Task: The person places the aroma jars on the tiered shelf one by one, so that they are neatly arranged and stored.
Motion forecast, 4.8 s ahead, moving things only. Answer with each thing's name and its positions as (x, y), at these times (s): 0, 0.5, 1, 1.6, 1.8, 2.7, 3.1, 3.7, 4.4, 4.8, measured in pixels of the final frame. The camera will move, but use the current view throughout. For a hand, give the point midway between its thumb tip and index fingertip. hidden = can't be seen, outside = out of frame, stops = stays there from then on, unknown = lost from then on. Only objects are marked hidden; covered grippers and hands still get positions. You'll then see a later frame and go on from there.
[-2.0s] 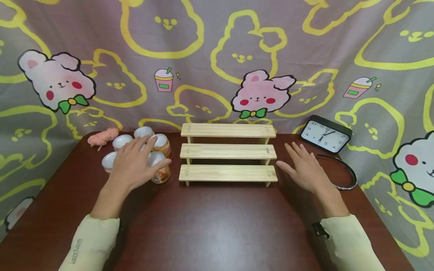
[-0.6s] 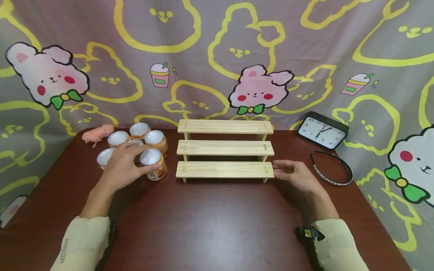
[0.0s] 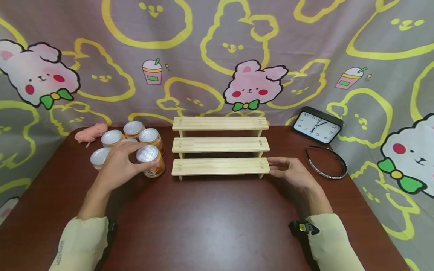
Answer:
orange aroma jar with silver lid: (151, 161) (152, 158) (155, 152) (168, 147) (172, 143) (194, 139) (202, 134) (218, 126) (233, 118) (239, 113)
left hand: (153, 156) (151, 149) (152, 142) (165, 137) (170, 133) (194, 129) (204, 124) (219, 115) (235, 105) (242, 102)

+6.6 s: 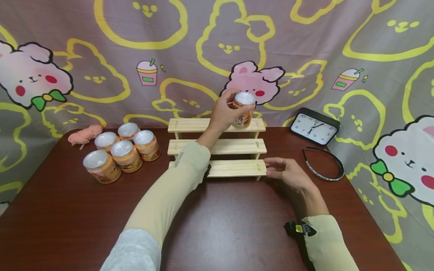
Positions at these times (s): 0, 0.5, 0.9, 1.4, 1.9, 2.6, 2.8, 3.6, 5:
left hand: (246, 98) (237, 99) (222, 100) (207, 104) (182, 106) (159, 112) (151, 115) (125, 124) (99, 150)

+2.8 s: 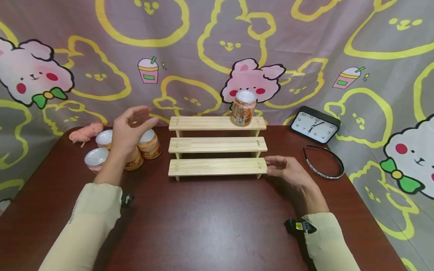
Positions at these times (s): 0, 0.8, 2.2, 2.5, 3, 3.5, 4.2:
orange aroma jar with silver lid: (98, 161) (98, 161) (98, 161) (102, 164) (103, 164) (103, 165) (117, 160)
left hand: (152, 112) (126, 122) (100, 148) (102, 152) (103, 156) (103, 155) (113, 151)

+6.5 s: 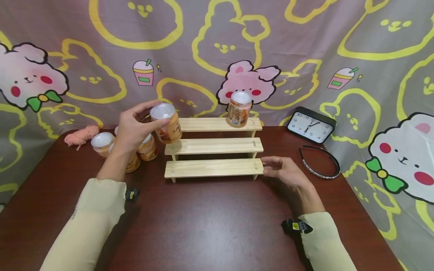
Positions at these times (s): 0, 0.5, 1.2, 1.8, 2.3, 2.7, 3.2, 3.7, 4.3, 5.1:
orange aroma jar with silver lid: (167, 123) (177, 118) (186, 113) (189, 110) stops
left hand: (164, 111) (175, 106) (186, 100) (190, 99) (189, 98) (184, 99) (175, 101) (162, 106) (151, 112) (127, 126)

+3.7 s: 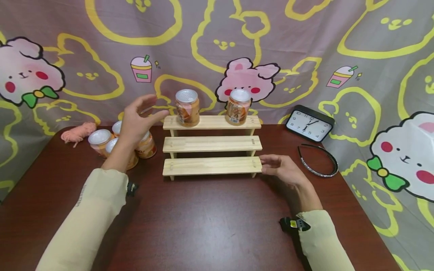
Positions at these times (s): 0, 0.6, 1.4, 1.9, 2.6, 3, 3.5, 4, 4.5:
left hand: (161, 103) (149, 109) (125, 123) (119, 130) (121, 142) (123, 146) (122, 147) (121, 147) (127, 147)

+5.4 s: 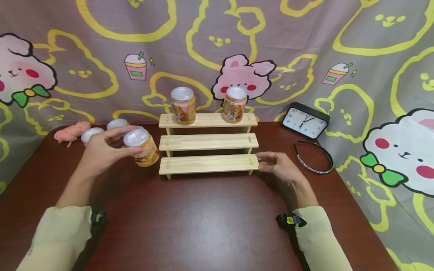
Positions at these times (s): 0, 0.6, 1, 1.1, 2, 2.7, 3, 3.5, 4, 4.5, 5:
orange aroma jar with silver lid: (142, 147) (152, 144) (164, 142) (165, 141) (190, 138) (202, 135) (211, 135) (221, 133) (227, 131) (233, 131) (235, 131)
left hand: (137, 138) (148, 133) (161, 132) (162, 131) (189, 129) (203, 126) (212, 125) (222, 122) (229, 121) (236, 122) (238, 122)

